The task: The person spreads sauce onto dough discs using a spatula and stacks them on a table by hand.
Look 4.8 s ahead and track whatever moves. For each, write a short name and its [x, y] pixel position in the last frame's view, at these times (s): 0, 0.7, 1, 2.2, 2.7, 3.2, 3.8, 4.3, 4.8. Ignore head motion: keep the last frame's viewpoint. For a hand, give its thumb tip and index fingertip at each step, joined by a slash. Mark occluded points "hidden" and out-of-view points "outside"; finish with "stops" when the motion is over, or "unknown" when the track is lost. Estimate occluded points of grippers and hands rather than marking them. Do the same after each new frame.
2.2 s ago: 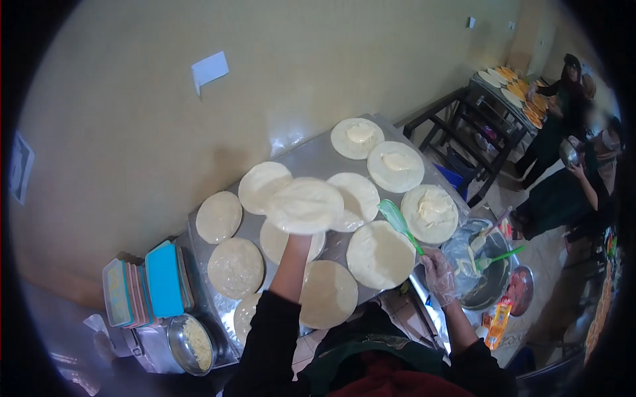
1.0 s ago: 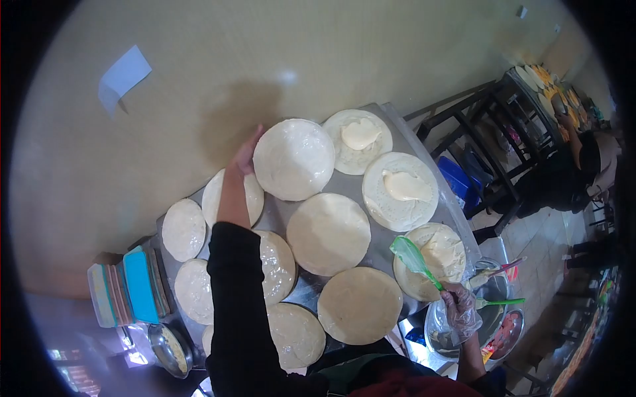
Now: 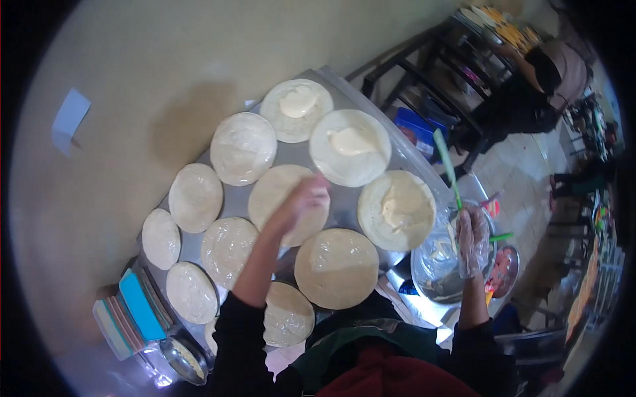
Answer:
green spatula: [448, 169] [463, 217] [470, 210] [472, 194] [472, 193] [471, 197] [370, 174] [246, 313] [227, 331]
dough disc with white sauce: [297, 110] [297, 110] [297, 110] [297, 110] [297, 105] [297, 102] [289, 163] [212, 287] hidden
left hand: [315, 182]/[320, 176] [375, 207]/[361, 209] [324, 158]/[329, 171] [294, 136]/[297, 143] [287, 115]/[293, 123] [278, 121]/[286, 99] [256, 179]/[268, 152] [201, 291]/[203, 266] unknown
right hand: [460, 213]/[457, 212] [453, 242]/[452, 236] [457, 239]/[457, 233] [461, 228]/[462, 221] [465, 227]/[464, 220] [465, 232]/[467, 224] [413, 216]/[407, 201] [309, 328]/[287, 321] [285, 353]/[271, 343]

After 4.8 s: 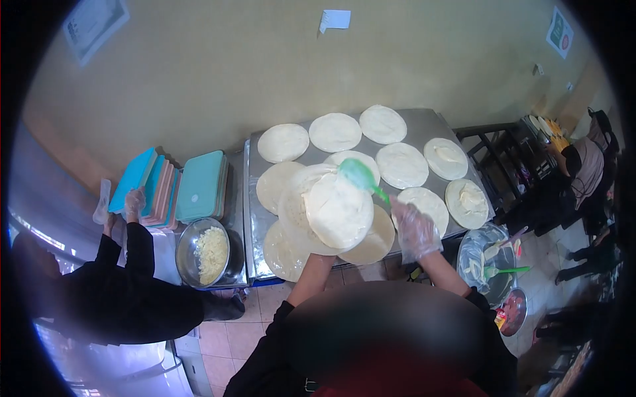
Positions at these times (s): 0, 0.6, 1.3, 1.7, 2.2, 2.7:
green spatula: [366, 181] [393, 202] [427, 199] [434, 220] [415, 212] [376, 211]
right hand: [398, 218]/[393, 205] [426, 239]/[421, 225] [455, 231]/[453, 215] [457, 253]/[456, 234] [445, 249]/[438, 233] [425, 246]/[408, 227]

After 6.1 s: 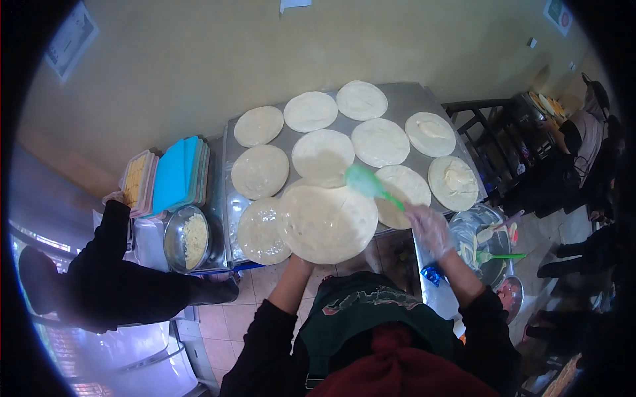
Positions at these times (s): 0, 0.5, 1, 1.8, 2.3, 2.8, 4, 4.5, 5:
green spatula: [374, 188] [353, 191] [335, 180] [332, 172] [307, 225] [339, 177] [334, 176] [340, 191] [348, 189]
right hand: [410, 219]/[407, 209] [393, 220]/[388, 209] [379, 207]/[373, 195] [374, 201]/[370, 193] [356, 241]/[352, 236] [376, 195]/[375, 188] [377, 200]/[372, 191] [372, 224]/[373, 214] [375, 229]/[375, 218]

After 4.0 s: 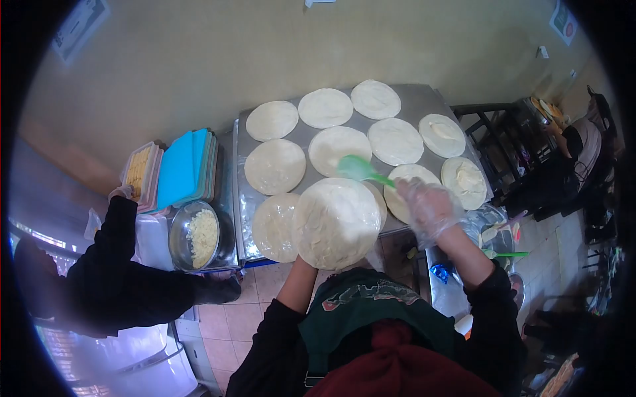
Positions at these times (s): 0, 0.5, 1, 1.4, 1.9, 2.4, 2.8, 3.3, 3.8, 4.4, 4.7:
green spatula: [366, 172] [369, 187] [380, 185] [383, 177] [444, 175] [481, 146] [484, 152] [488, 151] [486, 146] [490, 150] [491, 149]
dough disc with white sauce: [336, 223] hidden hidden hidden hidden hidden [430, 96] stops
right hand: [408, 196]/[402, 187] [401, 219]/[401, 210] [406, 224]/[406, 213] [421, 224]/[417, 209] [462, 216]/[463, 201] [490, 177]/[492, 170] [494, 178]/[495, 172] [496, 177]/[495, 173] stops

